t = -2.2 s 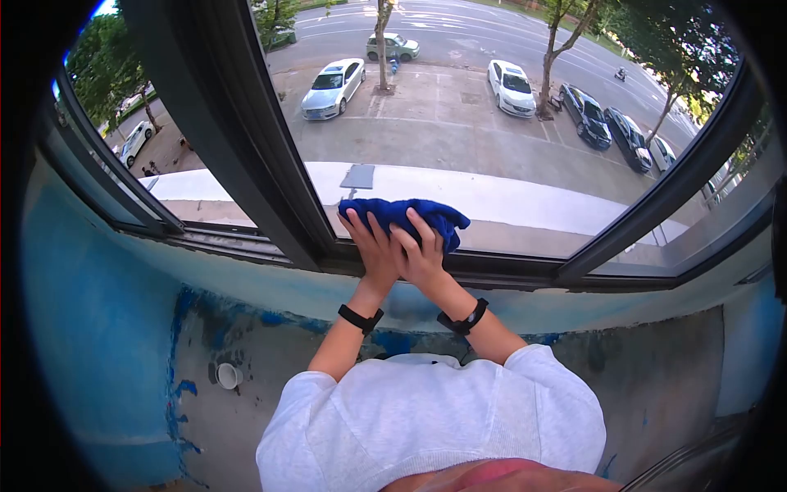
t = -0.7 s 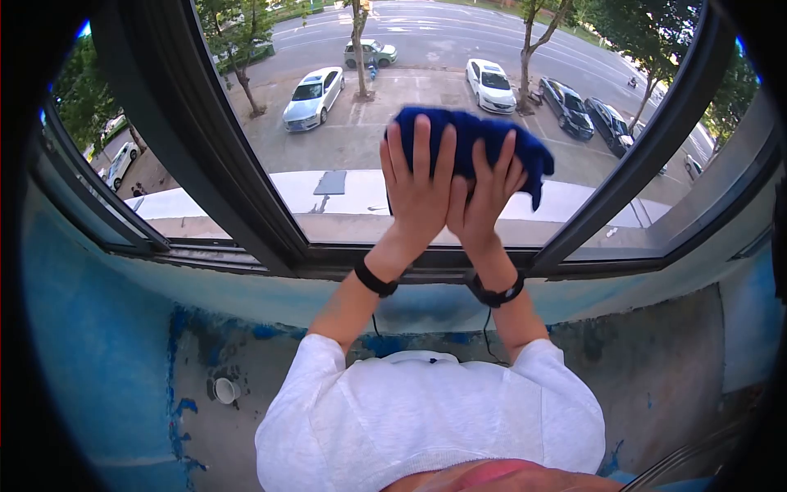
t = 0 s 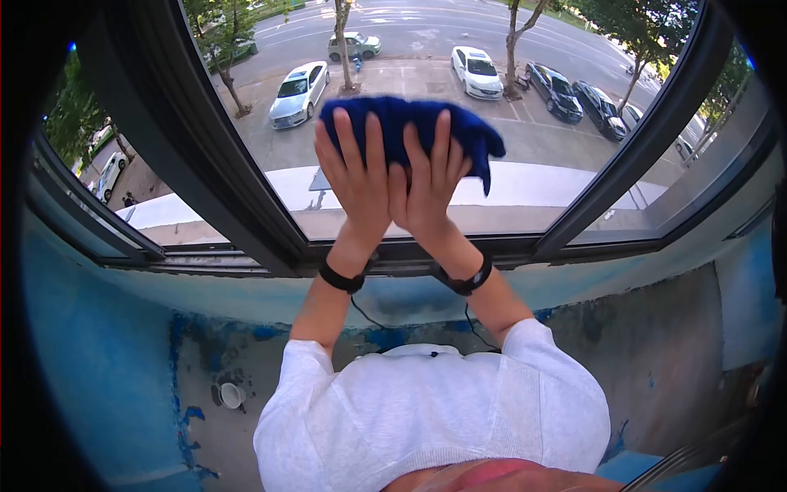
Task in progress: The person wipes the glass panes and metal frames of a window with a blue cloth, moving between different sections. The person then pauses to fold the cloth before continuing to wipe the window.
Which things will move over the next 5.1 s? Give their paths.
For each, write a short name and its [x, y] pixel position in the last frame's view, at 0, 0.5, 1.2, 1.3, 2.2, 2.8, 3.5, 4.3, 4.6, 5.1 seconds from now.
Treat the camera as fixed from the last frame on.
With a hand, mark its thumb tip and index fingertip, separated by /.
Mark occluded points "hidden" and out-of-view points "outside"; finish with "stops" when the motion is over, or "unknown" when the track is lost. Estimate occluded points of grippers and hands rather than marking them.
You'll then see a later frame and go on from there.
blue cloth: [409, 130] [390, 221] [419, 218] [444, 207] [486, 224] [502, 231] [685, 187] [681, 201] [702, 204] [675, 189]
left hand: [397, 158]/[370, 114] [377, 231]/[365, 212] [412, 229]/[392, 209] [436, 226]/[424, 200] [472, 238]/[476, 219] [484, 244]/[489, 225] [673, 203]/[678, 183] [672, 218]/[677, 202] [695, 218]/[699, 204] [663, 205]/[667, 186]
right hand: [397, 167]/[411, 127] [380, 242]/[384, 220] [410, 236]/[415, 215] [438, 229]/[448, 208] [468, 245]/[487, 225] [487, 268]/[506, 237] [679, 209]/[690, 188] [677, 216]/[685, 205] [706, 216]/[713, 208] [675, 207]/[683, 194]

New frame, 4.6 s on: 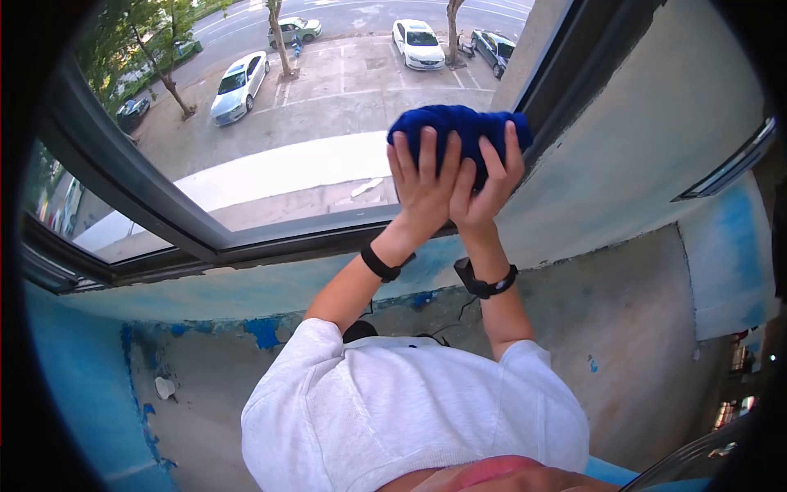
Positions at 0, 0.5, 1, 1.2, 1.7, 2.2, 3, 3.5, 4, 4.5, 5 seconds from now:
blue cloth: [459, 138] [229, 156] [243, 138] [399, 126] [300, 157] [170, 214] [390, 181] [235, 205] [153, 115] [267, 208] [313, 178]
left hand: [463, 171]/[460, 139] [231, 189]/[214, 159] [251, 180]/[212, 146] [411, 161]/[404, 123] [308, 192]/[296, 162] [179, 237]/[156, 220] [392, 203]/[399, 181] [239, 222]/[215, 211] [159, 148]/[140, 121] [265, 230]/[253, 211] [307, 202]/[303, 179]
right hand: [469, 163]/[489, 138] [220, 192]/[229, 160] [246, 172]/[244, 148] [416, 152]/[433, 127] [299, 186]/[312, 163] [171, 243]/[161, 228] [385, 198]/[419, 179] [226, 227]/[220, 217] [149, 159]/[137, 121] [261, 238]/[255, 213] [307, 207]/[320, 173]

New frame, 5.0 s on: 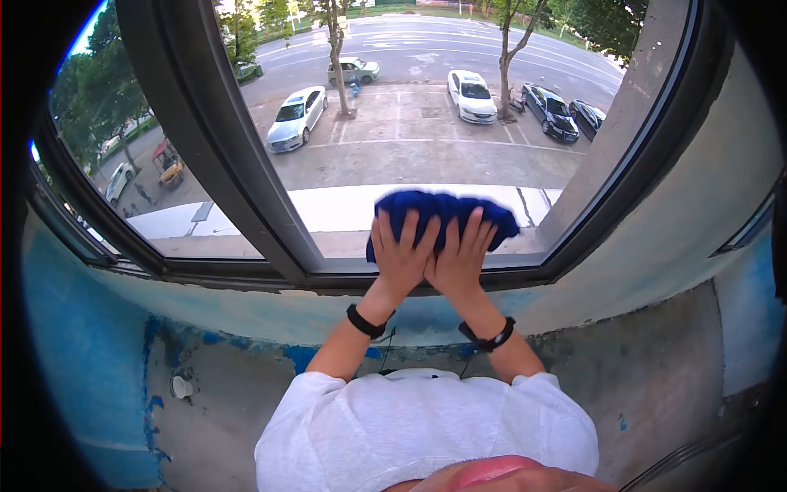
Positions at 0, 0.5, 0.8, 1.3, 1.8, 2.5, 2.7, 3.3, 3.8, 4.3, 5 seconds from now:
blue cloth: [443, 220] [522, 117] [543, 178] [269, 157] [595, 176] [318, 246] [354, 240] [520, 246] [314, 215] [592, 189] [368, 263]
left hand: [431, 241]/[437, 219] [511, 148]/[529, 108] [551, 202]/[582, 180] [275, 188]/[240, 172] [589, 193]/[602, 169] [335, 263]/[304, 249] [369, 259]/[334, 241] [508, 265]/[530, 251] [328, 237]/[290, 219] [574, 210]/[595, 187] [370, 286]/[353, 272]
right hand: [429, 246]/[453, 217] [505, 146]/[554, 104] [531, 166]/[593, 159] [255, 203]/[247, 165] [590, 188]/[624, 168] [316, 272]/[310, 256] [350, 264]/[343, 250] [507, 255]/[548, 245] [303, 249]/[293, 227] [578, 202]/[616, 186] [361, 288]/[362, 273]

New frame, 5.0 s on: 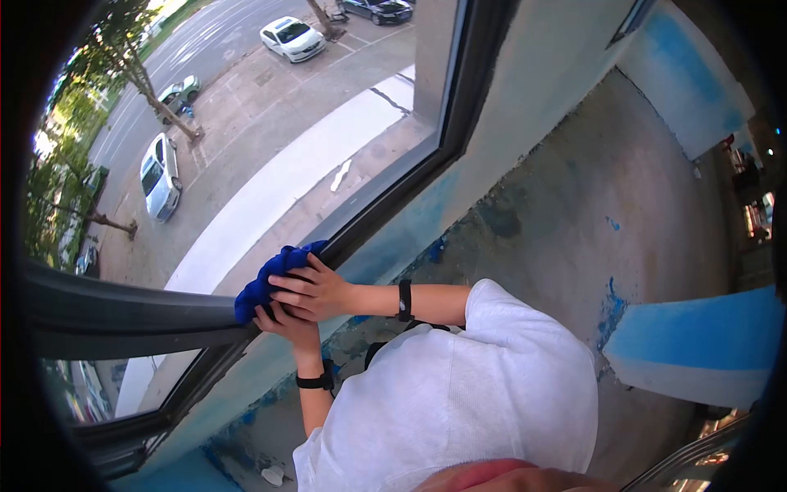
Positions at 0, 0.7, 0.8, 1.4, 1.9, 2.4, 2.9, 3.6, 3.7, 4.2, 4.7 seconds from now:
blue cloth: [275, 278] [588, 251] [609, 245] [628, 159] [649, 127] [641, 80] [632, 35] [632, 4] [631, 5] [632, 7] [638, 7]
left hand: [296, 293]/[272, 297] [574, 250]/[596, 253] [596, 243]/[616, 247] [629, 153]/[633, 140] [653, 122]/[650, 118] [638, 74]/[636, 71] [630, 39]/[630, 34] [631, 9]/[632, 3] [630, 10]/[629, 3] [632, 13]/[633, 7] [638, 11]/[638, 6]
right hand: [290, 304]/[276, 296] [589, 264]/[587, 258] [612, 253]/[605, 250] [628, 159]/[628, 157] [650, 132]/[648, 133] [645, 85]/[642, 85] [634, 38]/[635, 32] [635, 12]/[636, 7] [635, 11]/[635, 6] [638, 17]/[633, 8] [642, 12]/[639, 5]

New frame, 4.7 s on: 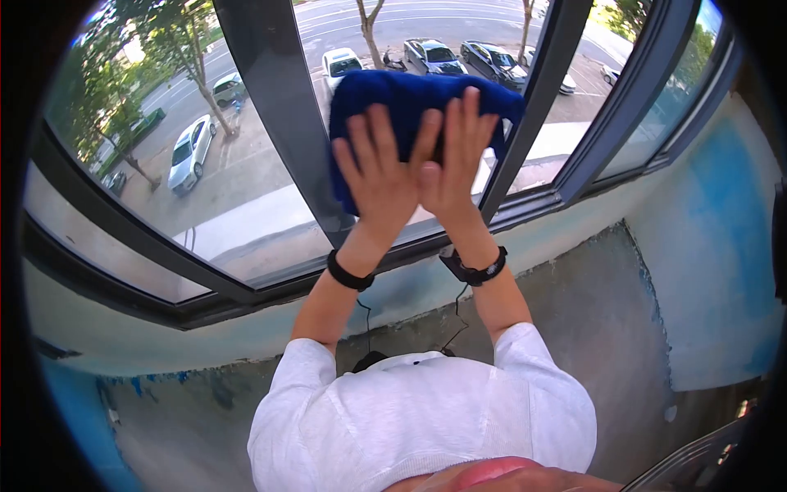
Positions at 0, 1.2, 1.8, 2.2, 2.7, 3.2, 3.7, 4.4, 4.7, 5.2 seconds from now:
blue cloth: [421, 121] [205, 262] [266, 252] [344, 218] [203, 173] [125, 261] [288, 144] [132, 276] [179, 224] [345, 237]
dark-framed sliding window pane: [320, 117] [262, 142] [231, 153] [221, 151] stops
left hand: [430, 151]/[430, 110] [215, 275]/[200, 266] [286, 265]/[253, 257] [364, 234]/[344, 209] [223, 192]/[203, 160] [138, 256]/[110, 256] [325, 173]/[315, 135] [147, 272]/[118, 269] [228, 234]/[198, 211] [358, 256]/[368, 232]
right hand: [426, 161]/[451, 100] [204, 294]/[199, 270] [267, 285]/[263, 257] [333, 261]/[351, 217] [196, 229]/[202, 170] [132, 300]/[115, 271] [280, 199]/[326, 123] [140, 310]/[126, 281] [187, 271]/[175, 234] [328, 269]/[374, 236]

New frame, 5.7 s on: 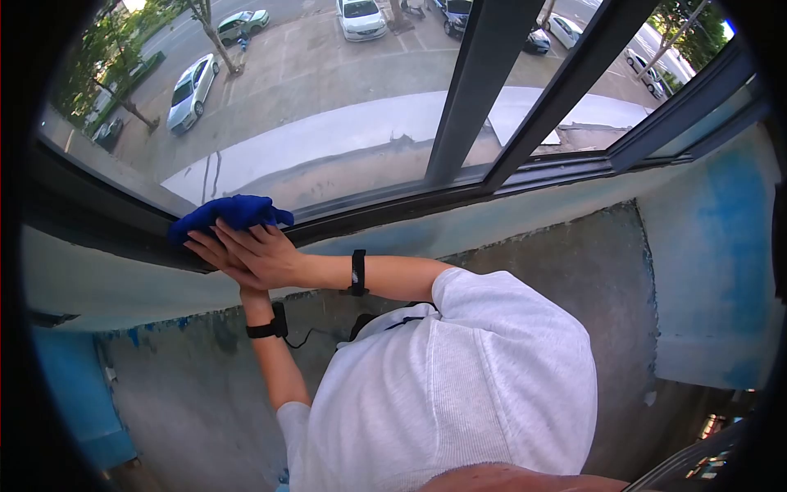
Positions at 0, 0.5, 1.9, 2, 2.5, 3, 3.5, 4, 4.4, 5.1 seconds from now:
blue cloth: [231, 219] [535, 61] [294, 176] [318, 169] [425, 164] [464, 167] [467, 180] [253, 132] [122, 140] [70, 169]
dark-framed sliding window pane: [307, 80] [307, 80] [432, 24] [467, 23] [613, 39] [598, 50] [589, 77] stops
left hand: [254, 234]/[223, 222] [543, 92]/[559, 56] [321, 182]/[292, 176] [342, 180]/[320, 170] [434, 183]/[445, 168] [467, 186]/[483, 176] [462, 203]/[479, 197] [257, 164]/[244, 139] [138, 154]/[109, 134] [79, 175]/[49, 169]
right hand: [230, 267]/[221, 229] [519, 118]/[572, 65] [293, 235]/[295, 192] [312, 230]/[319, 185] [400, 215]/[442, 170] [437, 206]/[484, 166] [434, 229]/[480, 189] [250, 215]/[256, 140] [129, 181]/[124, 134] [77, 193]/[63, 165]

